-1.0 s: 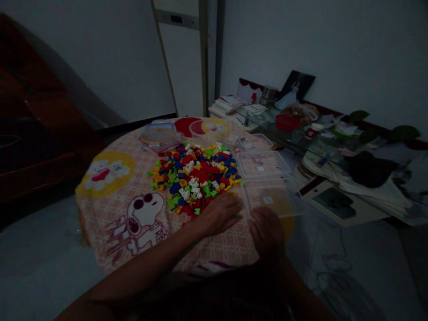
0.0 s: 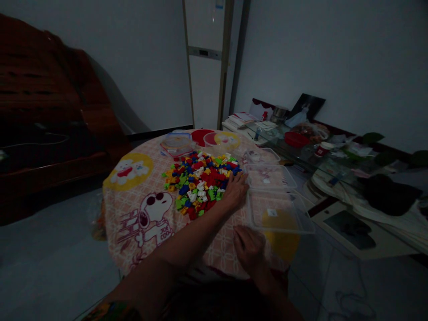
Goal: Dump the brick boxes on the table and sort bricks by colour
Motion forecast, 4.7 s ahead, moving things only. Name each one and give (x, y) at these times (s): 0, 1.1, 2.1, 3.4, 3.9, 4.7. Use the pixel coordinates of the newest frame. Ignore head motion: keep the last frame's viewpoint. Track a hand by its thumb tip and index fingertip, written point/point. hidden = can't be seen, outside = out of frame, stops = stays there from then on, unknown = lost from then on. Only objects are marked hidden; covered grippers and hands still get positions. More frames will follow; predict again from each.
left hand: (244, 195)/(247, 191) (238, 175)/(242, 171) (165, 186)/(168, 186) (212, 182)/(213, 166) (211, 162)/(209, 150) (189, 175)/(189, 168)
right hand: (238, 233)/(232, 231) (239, 230)/(233, 230) (225, 206)/(222, 204) (225, 201)/(223, 207) stops

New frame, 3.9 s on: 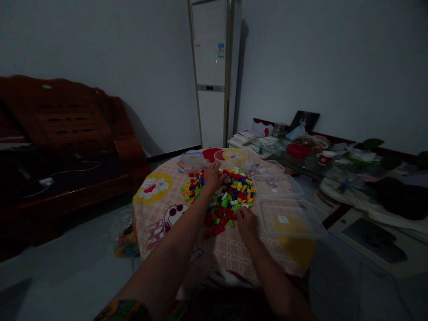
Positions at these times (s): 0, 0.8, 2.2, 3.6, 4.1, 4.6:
green brick: hidden (236, 208) (269, 215) stops
left hand: (222, 175)/(220, 165) (204, 188)/(203, 182) (193, 194)/(194, 192) stops
right hand: (238, 211)/(236, 216) (238, 211)/(236, 216) (240, 216)/(236, 210) (264, 207)/(263, 203) (242, 215)/(239, 205) (242, 218)/(239, 222)

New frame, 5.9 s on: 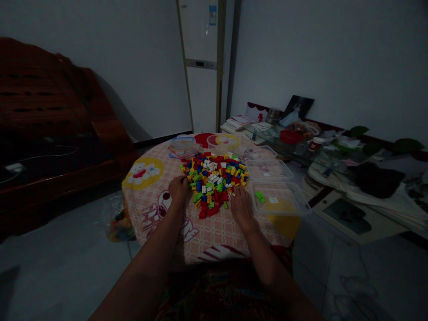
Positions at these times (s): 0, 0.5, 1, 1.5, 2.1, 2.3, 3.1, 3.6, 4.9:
flat green brick: hidden hidden hidden hidden hidden hidden hidden (232, 197) (242, 205)
right hand: (234, 196)/(232, 187) (236, 193)/(235, 184) (242, 193)/(240, 185) (233, 194)/(230, 190) (234, 192)/(231, 190) (234, 195)/(231, 189) (227, 205)/(227, 208) (233, 200)/(233, 201) (210, 206)/(215, 203)

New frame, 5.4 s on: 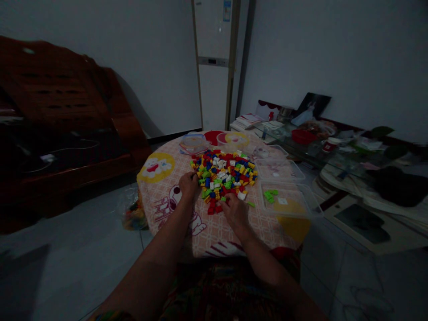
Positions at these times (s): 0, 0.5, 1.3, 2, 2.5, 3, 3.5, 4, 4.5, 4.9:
green brick: (223, 200) (257, 187) hidden hidden hidden hidden hidden hidden hidden hidden
green brick: hidden hidden hidden hidden hidden hidden (227, 185) (233, 185) (256, 180) (264, 191)
right hand: (222, 200)/(225, 198) (250, 187)/(252, 188) (252, 194)/(249, 193) (242, 211)/(243, 211) (252, 197)/(251, 192) (247, 195)/(246, 185) (223, 197)/(222, 187) (229, 199)/(229, 189) (251, 191)/(250, 182) (262, 192)/(261, 185)

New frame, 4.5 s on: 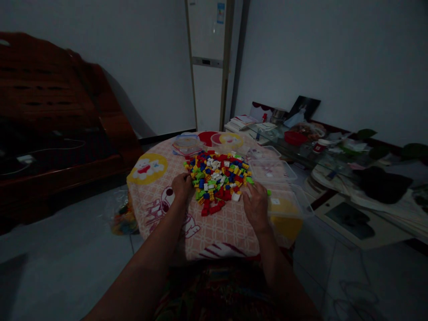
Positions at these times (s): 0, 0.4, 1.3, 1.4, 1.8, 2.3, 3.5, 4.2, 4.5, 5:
green brick: (249, 181) (258, 191) (258, 202) stops
right hand: (245, 192)/(243, 183) (255, 193)/(255, 186) (214, 196)/(207, 192) (218, 196)/(211, 193) (229, 195)/(224, 192) (221, 195)/(218, 195) (266, 188)/(262, 186) (224, 202)/(220, 202) (223, 201)/(220, 200) (232, 196)/(228, 194)

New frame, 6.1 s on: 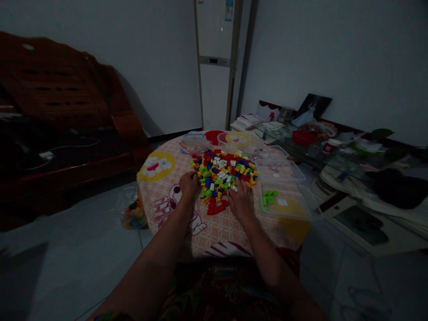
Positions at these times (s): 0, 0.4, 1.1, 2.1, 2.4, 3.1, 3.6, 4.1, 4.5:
green brick: hidden hidden hidden hidden hidden (228, 186) (235, 186) (272, 189) hidden
right hand: (230, 196)/(227, 193) (230, 193)/(227, 191) (247, 188)/(243, 188) (225, 187)/(221, 181) (223, 190)/(219, 186) (230, 191)/(226, 186) (238, 187)/(233, 184) (268, 187)/(264, 184) (234, 191)/(231, 190)

